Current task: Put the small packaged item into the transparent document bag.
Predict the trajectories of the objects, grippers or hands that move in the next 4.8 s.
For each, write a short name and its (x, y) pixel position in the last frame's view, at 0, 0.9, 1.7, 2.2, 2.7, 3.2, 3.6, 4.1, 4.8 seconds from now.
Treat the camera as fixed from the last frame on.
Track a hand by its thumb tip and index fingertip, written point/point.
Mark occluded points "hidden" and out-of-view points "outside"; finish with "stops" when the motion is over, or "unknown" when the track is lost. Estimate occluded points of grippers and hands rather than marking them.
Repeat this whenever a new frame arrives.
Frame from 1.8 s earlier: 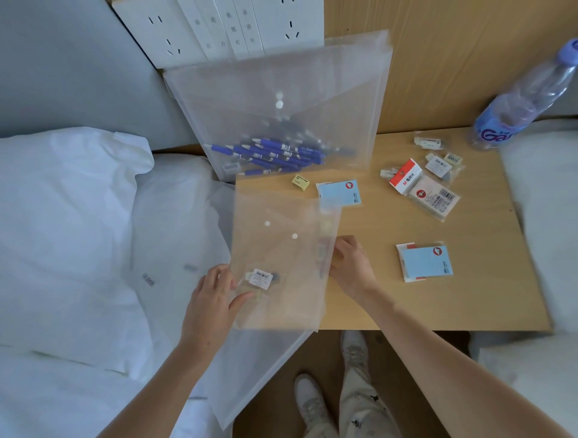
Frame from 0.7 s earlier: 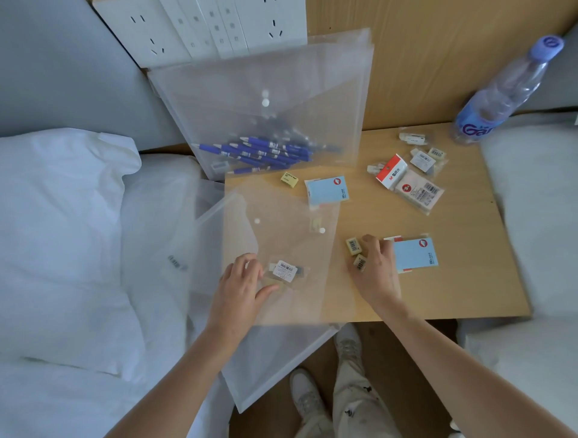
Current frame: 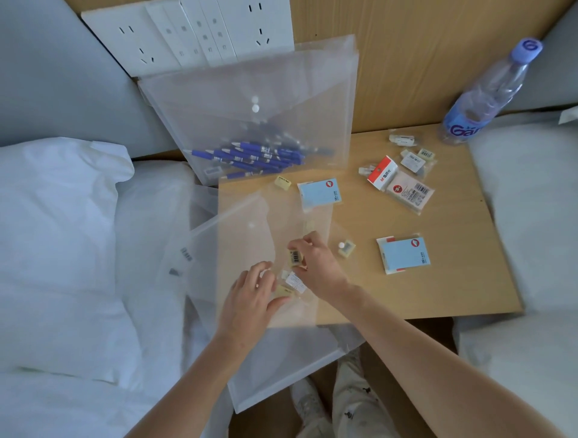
transparent document bag: (257, 289) (249, 295) (251, 295) (245, 297) (250, 297) (243, 296) (252, 291) (245, 291) (236, 271)
small clear packet with white label: (294, 282) (282, 287) (283, 288) (270, 294) (255, 294) (249, 292) (261, 287) (269, 280) (251, 260)
yellow eraser with barcode: (295, 256) (261, 264) (261, 265) (255, 266) (239, 267) (231, 267) (243, 263) (255, 254) (234, 236)
yellow eraser with barcode: (347, 248) (346, 245) (297, 253) (270, 273) (253, 272) (245, 271) (256, 266) (268, 259) (247, 238)
yellow eraser with barcode: (309, 226) (309, 226) (309, 226) (309, 226) (309, 226) (313, 227) (334, 219) (294, 286) (264, 280)
left hand: (289, 297)/(270, 287) (272, 303)/(254, 291) (271, 306)/(257, 291) (264, 307)/(249, 293) (252, 305)/(240, 286) (247, 304)/(237, 284) (262, 303)/(249, 280) (267, 289)/(251, 277) (247, 266)/(230, 259)
right hand: (297, 263)/(288, 243) (345, 247)/(347, 237) (300, 264)/(296, 243) (313, 246)/(301, 233) (334, 238)/(325, 231) (315, 234)/(316, 225) (331, 226)/(337, 209) (309, 274)/(284, 276) (295, 184)/(295, 173)

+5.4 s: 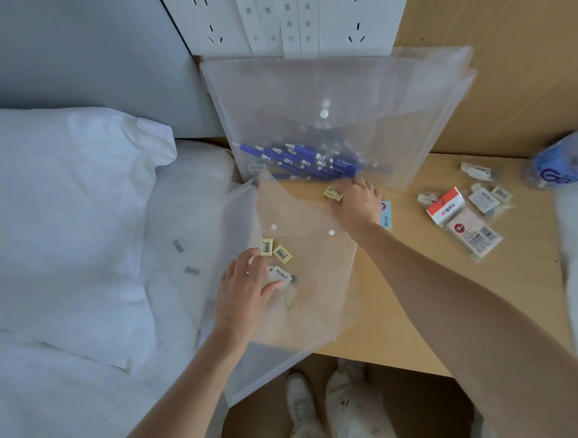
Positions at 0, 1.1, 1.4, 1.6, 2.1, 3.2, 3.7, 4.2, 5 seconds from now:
transparent document bag: (265, 282) (375, 297) (371, 276) (358, 272) (342, 269) (347, 271) (342, 277) (328, 278) (359, 263)
small clear packet with white label: (281, 275) (413, 289) (404, 273) (392, 266) (377, 268) (378, 269) (378, 272) hidden hidden
yellow eraser with barcode: (266, 247) (406, 255) (394, 240) (383, 234) (367, 233) (369, 236) (369, 239) hidden hidden
yellow eraser with barcode: (282, 254) (421, 267) (410, 251) (398, 244) (381, 244) (382, 246) (383, 250) hidden hidden
yellow eraser with barcode: (289, 299) (421, 315) (417, 298) (407, 296) (387, 292) (387, 294) (385, 297) (370, 296) (406, 283)
yellow eraser with barcode: (333, 193) hidden hidden (378, 305) (359, 306) (360, 308) (358, 313) (346, 314) hidden
small clear packet with white label: (427, 199) (427, 199) (427, 199) (427, 199) (427, 199) (449, 215) (396, 255) (364, 252) (408, 242)
pink note pack with red header: (466, 226) (466, 226) (458, 215) (449, 209) (441, 240) (479, 252) stops
left hand: (278, 288)/(271, 268) (409, 291)/(388, 274) (404, 272)/(382, 254) (394, 265)/(373, 252) (375, 266)/(363, 254) (379, 273)/(367, 261) (378, 279)/(364, 264) (366, 279)/(354, 267) (405, 264)/(386, 252)
right hand: (336, 196)/(339, 182) (465, 271)/(450, 261) (477, 231)/(473, 217) (460, 215)/(460, 199) (461, 224)/(456, 211) (446, 224)/(453, 221) (401, 260)/(404, 254) (375, 270)/(367, 251) (479, 215)/(485, 195)

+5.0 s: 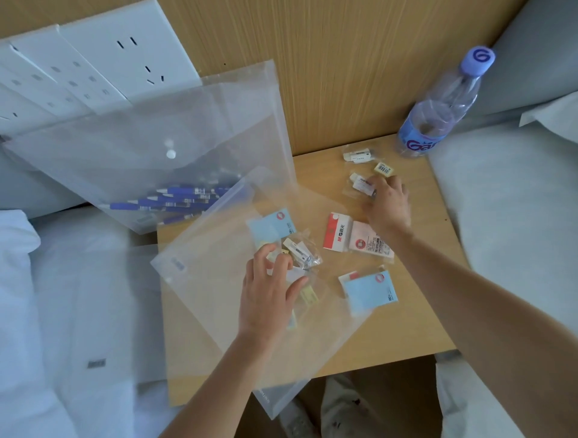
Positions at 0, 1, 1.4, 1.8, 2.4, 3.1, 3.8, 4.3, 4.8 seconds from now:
transparent document bag: (262, 289) (254, 304) (252, 308) (259, 301) (271, 290) (270, 293) (261, 313) (267, 301) (270, 295)
yellow eraser with barcode: (308, 294) (300, 310) (288, 326) (293, 324) (308, 309) (308, 315) (298, 332) (306, 317) (310, 310)
yellow eraser with barcode: hidden (283, 333) (277, 340) (283, 335) (298, 320) (299, 326) (287, 344) (297, 329) (301, 321)
yellow eraser with barcode: (384, 169) (384, 169) (384, 169) (384, 169) (378, 171) (320, 233) (292, 267) (295, 260) (298, 253)
small clear packet with white label: (302, 252) (293, 266) hidden hidden hidden hidden hidden hidden hidden
small clear packet with white label: (363, 185) (312, 248) (283, 268) (293, 271) (305, 257) (305, 262) hidden hidden hidden
small clear packet with white label: (359, 156) (359, 156) (359, 156) (359, 156) (359, 156) (359, 156) (359, 156) (359, 156) (355, 172)
left hand: (304, 275)/(288, 266) (297, 291)/(277, 282) (293, 292)/(273, 282) (300, 284)/(279, 276) (310, 271)/(291, 263) (313, 275)/(290, 267) (299, 295)/(279, 282) (309, 277)/(288, 267) (311, 271)/(291, 259)
right hand: (371, 198)/(372, 177) (312, 258)/(316, 244) (303, 278)/(285, 270) (339, 225)/(326, 219) (378, 194)/(374, 163) (325, 242)/(323, 226) (301, 273)/(290, 254) (348, 206)/(345, 184) (357, 192)/(356, 165)

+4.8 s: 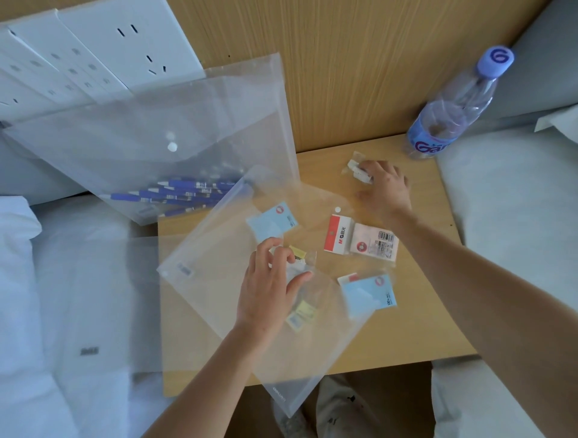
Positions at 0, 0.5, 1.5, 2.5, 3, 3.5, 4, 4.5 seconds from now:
transparent document bag: (266, 294) (265, 295) (251, 310) (257, 302) stops
yellow eraser with barcode: (306, 311) (304, 316) (289, 330) (296, 324) (294, 327) stops
yellow eraser with barcode: (296, 321) (294, 326) (279, 342) (284, 335) stops
yellow eraser with barcode: (297, 253) (295, 259) hidden (273, 268) (271, 270) stops
small clear packet with white label: (360, 172) (355, 195) (282, 266) (282, 269) (280, 271) (278, 273) (283, 273) (281, 278)
left hand: (309, 272)/(290, 259) (308, 276)/(287, 265) (292, 291)/(274, 277) (280, 315)/(278, 279) (282, 322)/(282, 281) (279, 328)/(278, 286) (278, 327)/(275, 286) (269, 336)/(271, 295)
right hand: (361, 193)/(362, 165) (362, 209)/(362, 196) (317, 259)/(294, 245) (329, 235)/(338, 212) (295, 264)/(290, 256) (286, 290)/(279, 290) (289, 317)/(278, 292) (305, 321)/(283, 284)

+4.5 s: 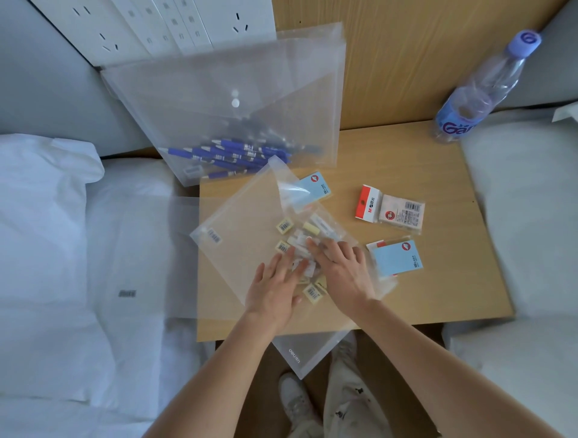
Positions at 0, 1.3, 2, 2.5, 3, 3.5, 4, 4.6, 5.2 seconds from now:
transparent document bag: (291, 262) (293, 264) (312, 241) hidden hidden hidden hidden hidden hidden
small clear packet with white label: hidden (304, 267) (331, 238) hidden hidden hidden hidden hidden hidden
yellow eraser with barcode: (283, 247) (283, 248) (290, 221) hidden hidden hidden hidden hidden hidden
yellow eraser with barcode: (284, 226) (283, 226) (276, 188) hidden hidden hidden hidden hidden hidden
yellow eraser with barcode: (322, 284) (325, 284) (372, 251) hidden hidden hidden hidden hidden outside
yellow eraser with barcode: (312, 293) (312, 293) (358, 270) hidden hidden hidden hidden hidden hidden
yellow eraser with barcode: (311, 228) (310, 227) (319, 176) hidden hidden hidden hidden hidden outside
small clear packet with white label: (323, 225) (322, 223) (337, 158) hidden hidden hidden hidden hidden hidden
left hand: (301, 289)/(305, 252) (222, 214)/(215, 197) (181, 199)/(182, 209) unknown
right hand: (334, 281)/(315, 245) (381, 274)/(379, 283) (484, 197)/(484, 205) unknown

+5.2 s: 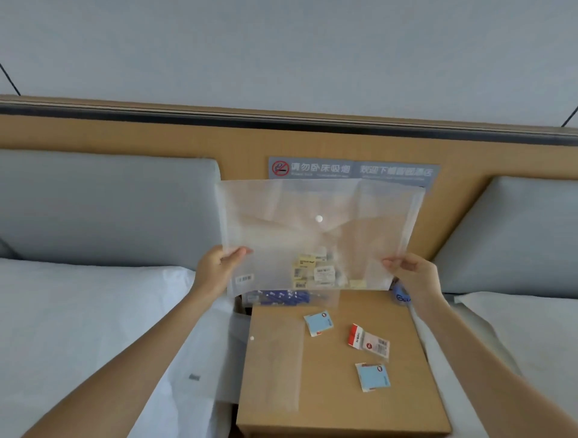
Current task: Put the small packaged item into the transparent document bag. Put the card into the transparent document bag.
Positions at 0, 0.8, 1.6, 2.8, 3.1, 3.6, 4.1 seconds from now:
transparent document bag: (319, 237) (303, 283) (293, 277) (295, 285) stops
yellow eraser with barcode: (357, 284) (332, 311) (316, 301) (317, 313) (316, 312) (317, 312) hidden
yellow eraser with barcode: (307, 261) (296, 299) (286, 291) (287, 300) stops
left hand: (243, 249)/(253, 252) (248, 297)/(244, 307) (244, 287)/(242, 291) (242, 293)/(242, 297) (250, 293)/(243, 281) (251, 300)/(249, 296) (240, 338)/(229, 328)
right hand: (382, 264)/(384, 262) (350, 296)/(351, 296) (332, 287)/(332, 288) (335, 300)/(336, 301) (337, 298)/(340, 293) (337, 296)/(339, 292) (301, 321)/(301, 308)

